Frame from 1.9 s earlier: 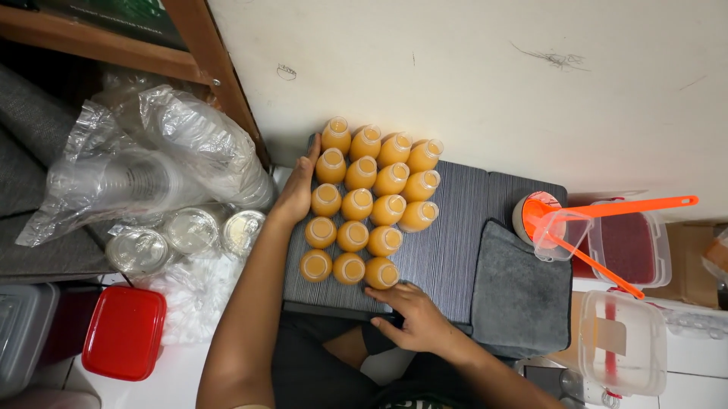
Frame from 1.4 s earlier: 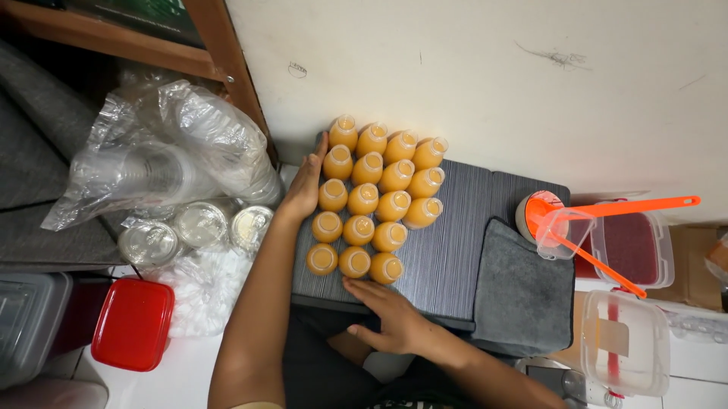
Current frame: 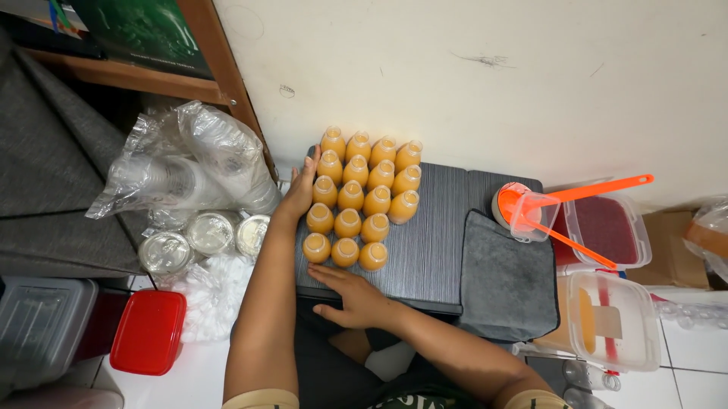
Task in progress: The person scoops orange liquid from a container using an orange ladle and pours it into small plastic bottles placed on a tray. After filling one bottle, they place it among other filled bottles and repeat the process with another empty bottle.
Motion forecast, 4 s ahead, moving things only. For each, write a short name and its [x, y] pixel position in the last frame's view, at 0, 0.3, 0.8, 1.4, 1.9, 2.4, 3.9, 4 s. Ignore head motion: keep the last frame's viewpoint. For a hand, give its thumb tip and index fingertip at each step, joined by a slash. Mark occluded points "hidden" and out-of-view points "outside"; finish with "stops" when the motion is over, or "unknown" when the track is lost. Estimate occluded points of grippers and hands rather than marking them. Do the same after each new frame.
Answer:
left hand: [308, 157]/[320, 144] [307, 158]/[320, 144] [289, 175]/[311, 159] [302, 159]/[315, 147] [288, 163]/[308, 147] [297, 258]/[291, 233] [611, 402]/[618, 384] [609, 401]/[615, 383]
right hand: [316, 308]/[306, 270] [317, 307]/[309, 269] [378, 283]/[374, 283] [430, 177]/[421, 158] [440, 184]/[433, 161] [441, 241]/[437, 228] [603, 391]/[622, 394] [605, 393]/[626, 396]

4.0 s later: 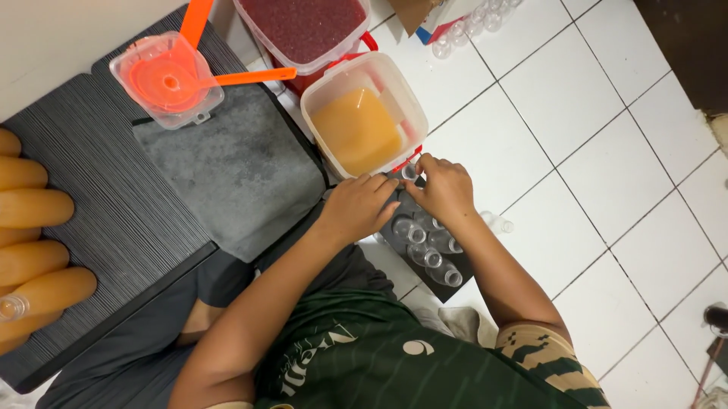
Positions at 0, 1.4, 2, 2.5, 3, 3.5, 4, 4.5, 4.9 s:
clear square plastic funnel: [167, 81] [167, 83] [165, 89] [181, 160] [204, 156] [205, 160] [207, 172] [246, 167] [244, 163]
small orange ladle: [222, 80] [222, 80] [222, 80] [222, 80] [222, 80] [208, 86] [318, 98] [365, 134] [355, 132]
small clear plastic bottle: [409, 174] [222, 174] [225, 170] [230, 173] [219, 168] [233, 167] [235, 171] [265, 168] [260, 168]
left hand: [396, 203]/[396, 181] [231, 189]/[183, 151] [223, 186]/[186, 156] [226, 189]/[193, 155] [218, 182]/[183, 147] [228, 194]/[197, 160] [235, 204]/[199, 170] [269, 191]/[242, 162] [269, 183]/[238, 157]
right hand: [408, 186]/[422, 175] [209, 114]/[207, 115] [225, 83]/[236, 103] [226, 126]/[235, 134] [254, 87]/[238, 87] [207, 73]/[203, 77] [327, 99]/[325, 94] [355, 134]/[359, 131] [351, 134]/[352, 130]

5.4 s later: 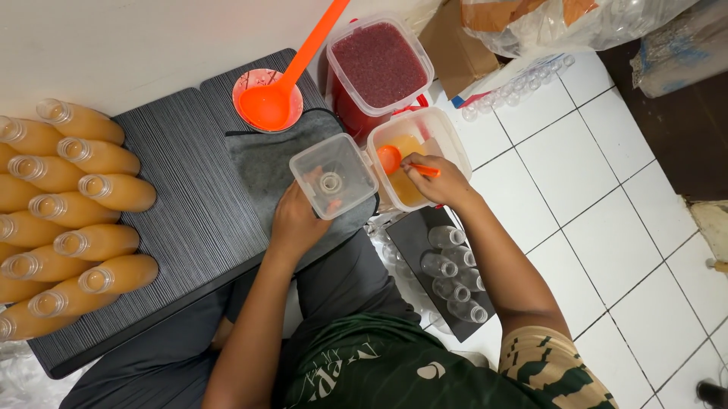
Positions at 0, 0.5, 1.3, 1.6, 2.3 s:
small orange ladle: [409, 166] [439, 169] [424, 190] [395, 193] [383, 202]
right hand: [406, 167]/[403, 166] [432, 171]/[433, 172] [416, 197]/[415, 195] [388, 205]/[386, 202] [387, 223]/[376, 216]

